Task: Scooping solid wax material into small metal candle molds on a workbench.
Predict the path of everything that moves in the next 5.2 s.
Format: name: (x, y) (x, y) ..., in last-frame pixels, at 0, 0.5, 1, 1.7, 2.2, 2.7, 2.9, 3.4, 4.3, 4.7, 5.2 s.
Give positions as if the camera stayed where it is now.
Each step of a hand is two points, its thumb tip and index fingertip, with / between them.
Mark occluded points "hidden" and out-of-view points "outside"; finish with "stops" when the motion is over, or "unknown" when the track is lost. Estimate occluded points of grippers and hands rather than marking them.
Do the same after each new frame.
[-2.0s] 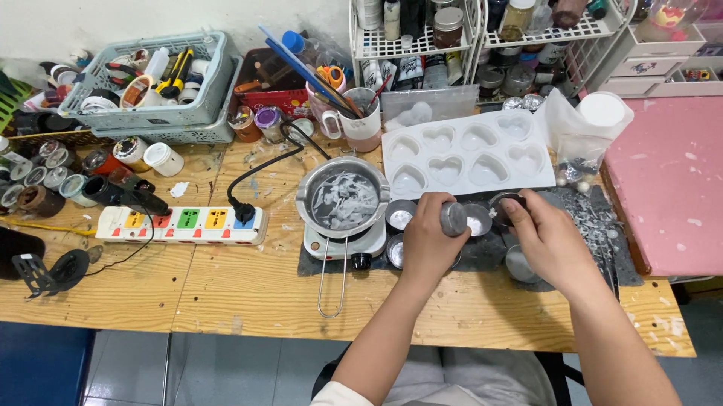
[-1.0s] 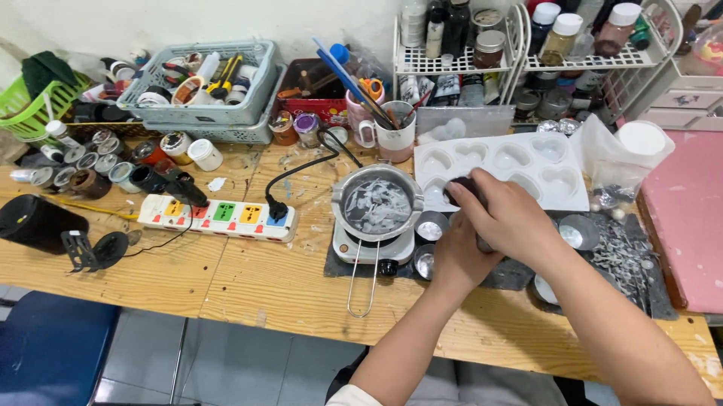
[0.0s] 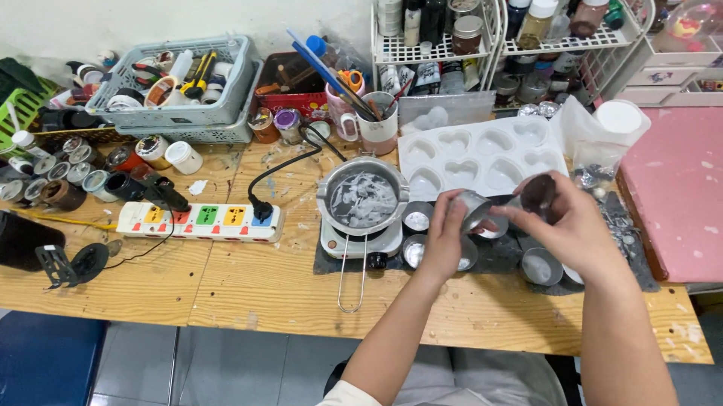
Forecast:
metal spoon: (538, 193) (542, 256) (553, 252) (558, 296) (564, 244) (515, 215) (497, 214) (507, 193) (483, 206) stops
small round metal candle mold: (471, 211) (508, 261) (498, 251) stops
small round metal candle mold: (541, 267) (541, 267) (541, 267) (541, 267) (502, 200) (484, 200) (482, 205) (485, 207) (473, 209) stops
left hand: (459, 201)/(471, 194) (494, 266)/(484, 245) (495, 269)/(495, 260) (532, 284)/(527, 227) (523, 229)/(509, 171) (481, 201)/(489, 168) (464, 198)/(482, 175) (464, 193)/(492, 184) (449, 186)/(482, 193) (439, 190)/(472, 193) (446, 189)/(476, 195)
right hand: (509, 215)/(521, 195) (525, 260)/(537, 255) (541, 256)/(549, 242) (559, 293)/(551, 270) (572, 261)/(578, 242) (549, 227)/(546, 204) (538, 224)/(532, 204) (544, 209)/(539, 191) (528, 226)/(522, 213) (510, 234)/(505, 221) (507, 232)/(509, 218)

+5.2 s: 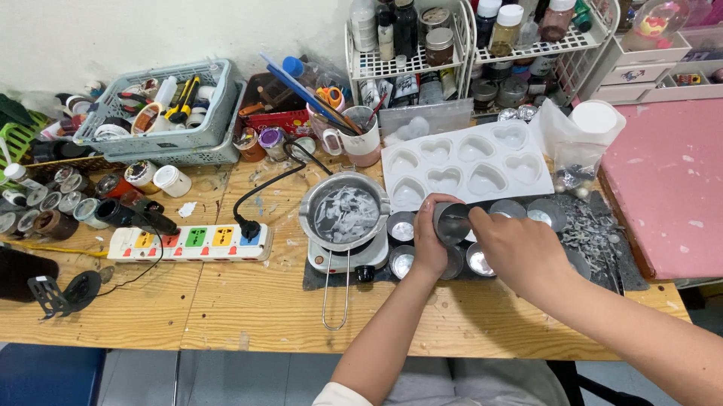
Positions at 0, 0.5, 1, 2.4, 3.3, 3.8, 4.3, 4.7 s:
metal spoon: (456, 219) (453, 221) (444, 224) (459, 234) (381, 189) (378, 189) (445, 220) (456, 228)
left hand: (425, 201)/(455, 205) (422, 206)/(452, 210) (418, 201)/(449, 206) (439, 206)/(467, 218) (428, 205)/(448, 218) (430, 200)/(438, 191) (416, 199)/(450, 208) (425, 208)/(454, 216)
right hand: (486, 242)/(487, 228) (481, 240)/(482, 232) (461, 235)/(471, 232) (465, 246)/(481, 250) (383, 192)/(406, 193) (387, 195)/(404, 183) (484, 232)/(482, 225) (479, 244)/(480, 241)

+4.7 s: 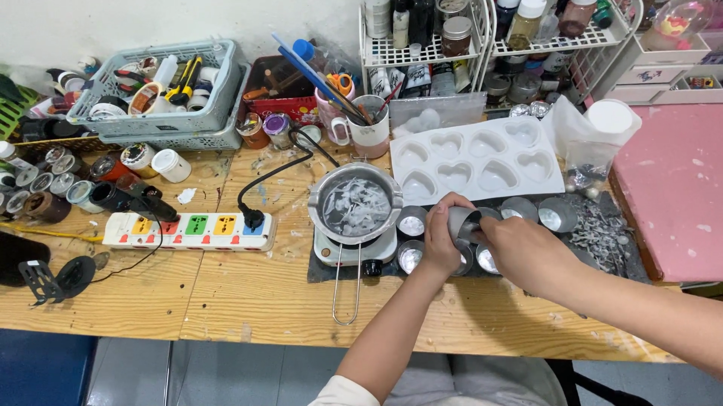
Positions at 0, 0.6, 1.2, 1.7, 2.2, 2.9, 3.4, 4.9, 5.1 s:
metal spoon: (472, 227) (466, 224) (369, 199) (390, 187) (462, 218) (454, 215) (460, 214) (394, 183) (381, 171)
small round metal candle mold: (464, 224) (462, 220) (456, 221) (451, 222) (457, 213) (450, 218) (454, 216) hidden hidden
left hand: (442, 205)/(471, 214) (434, 196)/(467, 207) (439, 200)/(447, 189) (436, 197)/(446, 190) (429, 196)/(458, 197) (425, 198)/(455, 203) (432, 197)/(454, 204) (466, 202)/(474, 213) (448, 192)/(460, 209)
right hand: (495, 244)/(496, 240) (466, 231)/(480, 237) (372, 200)/(388, 187) (404, 193)/(413, 191) (496, 230)/(499, 217) (468, 227)/(484, 230) (467, 219)/(476, 223) (408, 188)/(415, 188) (400, 176)/(403, 171)

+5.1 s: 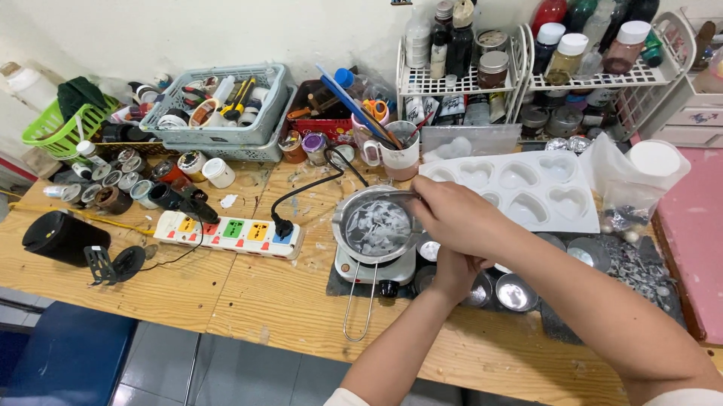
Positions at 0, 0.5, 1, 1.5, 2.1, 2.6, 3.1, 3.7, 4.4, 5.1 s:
metal spoon: (398, 196) (478, 235) (474, 236) (470, 237) (482, 247) (489, 258) (491, 249) (396, 213) (454, 213) (475, 248)
small round metal candle mold: hidden (472, 234) (468, 239) (464, 238) (477, 245) (486, 254) (482, 247) (476, 242) (470, 238) (472, 246)
left hand: (466, 222)/(476, 240) (443, 217)/(472, 219) (436, 222)/(468, 222) (436, 224)/(464, 223) (454, 228)/(478, 229) (467, 225)/(495, 244) (455, 222)/(486, 232) (464, 226)/(471, 218) (444, 218)/(479, 221) (447, 224)/(477, 234)
right hand: (413, 203)/(419, 198) (503, 242)/(514, 243) (490, 244)/(507, 249) (483, 250)/(496, 254) (486, 256)/(493, 267) (491, 272)/(503, 282) (495, 258)/(511, 290) (391, 233)/(432, 215) (472, 218)/(473, 209) (511, 268)/(508, 262)

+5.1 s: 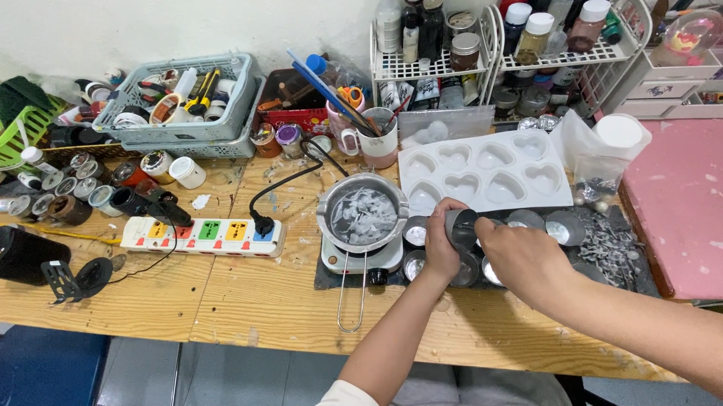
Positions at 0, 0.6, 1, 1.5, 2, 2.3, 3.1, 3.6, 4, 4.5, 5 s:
metal spoon: (465, 229) (467, 231) (469, 235) (471, 235) (431, 200) (381, 194) (468, 225) (477, 237) (476, 240) (471, 236) (424, 195)
small round metal candle mold: (462, 228) (464, 230) (467, 232) (468, 233) (467, 233) (467, 231) (467, 226) (473, 237) (472, 238) stops
left hand: (437, 207)/(466, 215) (441, 211)/(469, 216) (446, 210)/(474, 218) (448, 210)/(477, 221) (462, 220)/(468, 219) (470, 224)/(464, 204) (444, 203)/(473, 214) (452, 217)/(479, 224) (453, 217)/(481, 227) (447, 211)/(476, 222) (459, 218)/(466, 211)
right hand: (502, 246)/(499, 240) (475, 241)/(489, 249) (474, 245)/(486, 251) (471, 246)/(487, 259) (439, 203)/(449, 217) (378, 211)/(413, 191) (508, 243)/(499, 232) (490, 250)/(498, 254) (477, 251)/(491, 257) (471, 246)/(487, 255) (422, 200)/(437, 206)

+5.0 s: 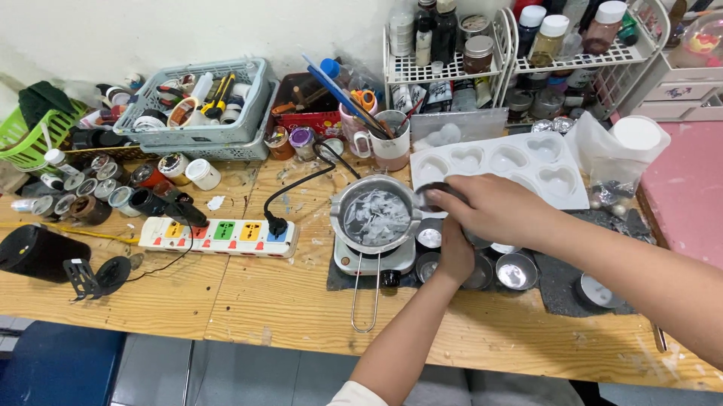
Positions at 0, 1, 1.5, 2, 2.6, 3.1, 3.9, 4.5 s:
metal spoon: (435, 194) (483, 228) (490, 234) (490, 243) (493, 239) (446, 199) (474, 225) (474, 224)
small round metal candle mold: (477, 239) (483, 227) (486, 238) (491, 241) (490, 237) (482, 232) (471, 223) (467, 228)
left hand: (469, 218)/(475, 212) (463, 202)/(491, 216) (468, 210)/(497, 232) (476, 213)/(500, 231) (470, 213)/(500, 226) (455, 208)/(475, 213) (444, 202)/(477, 207) (442, 215)/(469, 210)
right hand: (433, 200)/(448, 206) (527, 245)/(518, 232) (524, 255)/(519, 249) (523, 262)/(514, 255) (494, 249)/(504, 257) (441, 211)/(451, 225) (498, 234)/(514, 229) (498, 237)/(504, 233)

